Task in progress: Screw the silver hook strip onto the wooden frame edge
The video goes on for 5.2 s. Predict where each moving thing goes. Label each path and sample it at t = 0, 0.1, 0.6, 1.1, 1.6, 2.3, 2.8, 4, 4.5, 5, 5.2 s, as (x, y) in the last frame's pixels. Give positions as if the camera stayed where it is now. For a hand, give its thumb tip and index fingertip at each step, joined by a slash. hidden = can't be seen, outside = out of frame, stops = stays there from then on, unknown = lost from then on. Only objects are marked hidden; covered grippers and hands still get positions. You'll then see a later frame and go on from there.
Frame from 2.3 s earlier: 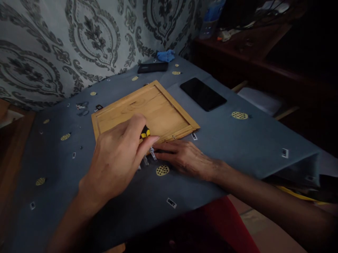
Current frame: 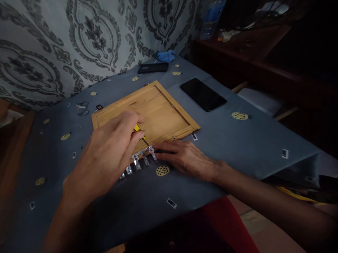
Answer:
yellow and black screwdriver: (138, 130) (138, 129) (135, 122) (130, 128) stops
left hand: (139, 131)/(142, 126) (139, 130)/(141, 125) (127, 122)/(130, 122) (157, 162)/(155, 139) (153, 158)/(152, 138) (153, 158)/(152, 141) (153, 158)/(151, 141) (85, 149)/(82, 145) (89, 151)/(86, 146) (89, 148)/(86, 143) (83, 144)/(83, 143)

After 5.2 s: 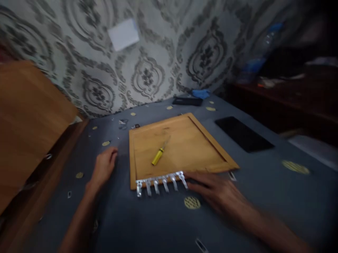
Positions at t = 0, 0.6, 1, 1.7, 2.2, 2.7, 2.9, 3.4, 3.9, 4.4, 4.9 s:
left hand: (121, 153)/(120, 152) (181, 173)/(185, 168) (182, 175)/(186, 168) (186, 176)/(186, 166) (186, 177)/(186, 166) (187, 178)/(185, 166) (186, 179)/(184, 166) (186, 178)/(184, 167) (182, 170)/(187, 172) (176, 175)/(189, 177) (175, 176)/(187, 177)
right hand: (203, 188)/(184, 188) (199, 190)/(184, 187) (198, 189)/(186, 187) (198, 189)/(185, 185) (198, 193)/(185, 185) stops

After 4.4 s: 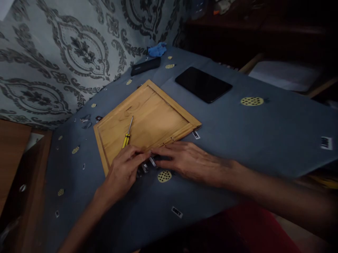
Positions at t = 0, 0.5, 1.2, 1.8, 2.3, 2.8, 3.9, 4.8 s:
yellow and black screwdriver: (128, 135) (128, 135) (128, 135) (128, 135) (128, 135) (127, 137) (128, 149) (129, 148)
left hand: (139, 158)/(152, 154) (139, 160)/(151, 155) (140, 159)/(152, 155) (139, 158)/(151, 156) (126, 149)/(131, 146) (124, 148)/(122, 151) (123, 145)/(122, 141) (125, 144)/(123, 140)

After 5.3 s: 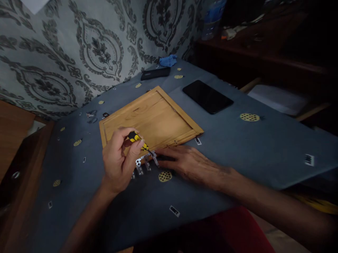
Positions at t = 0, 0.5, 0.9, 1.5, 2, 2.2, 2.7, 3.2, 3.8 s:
left hand: (140, 138)/(140, 133) (135, 139)/(136, 122) (144, 143)/(144, 131) (140, 144)/(139, 130) (140, 148)/(138, 128) (139, 151)/(139, 133) (134, 146)/(133, 130) (135, 148)/(138, 132) (137, 145)/(141, 135)

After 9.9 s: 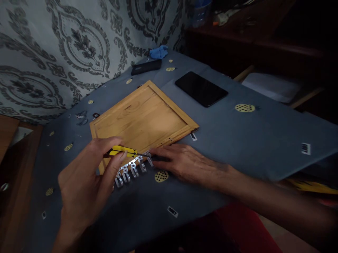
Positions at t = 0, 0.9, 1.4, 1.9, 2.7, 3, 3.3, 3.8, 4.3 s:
left hand: (121, 152)/(122, 142) (130, 152)/(134, 144) (124, 157)/(125, 142) (117, 155)/(116, 145) (130, 155)/(126, 148) (132, 156)/(125, 151) (131, 157)/(125, 150) (129, 155)/(131, 151) (120, 159)/(130, 148)

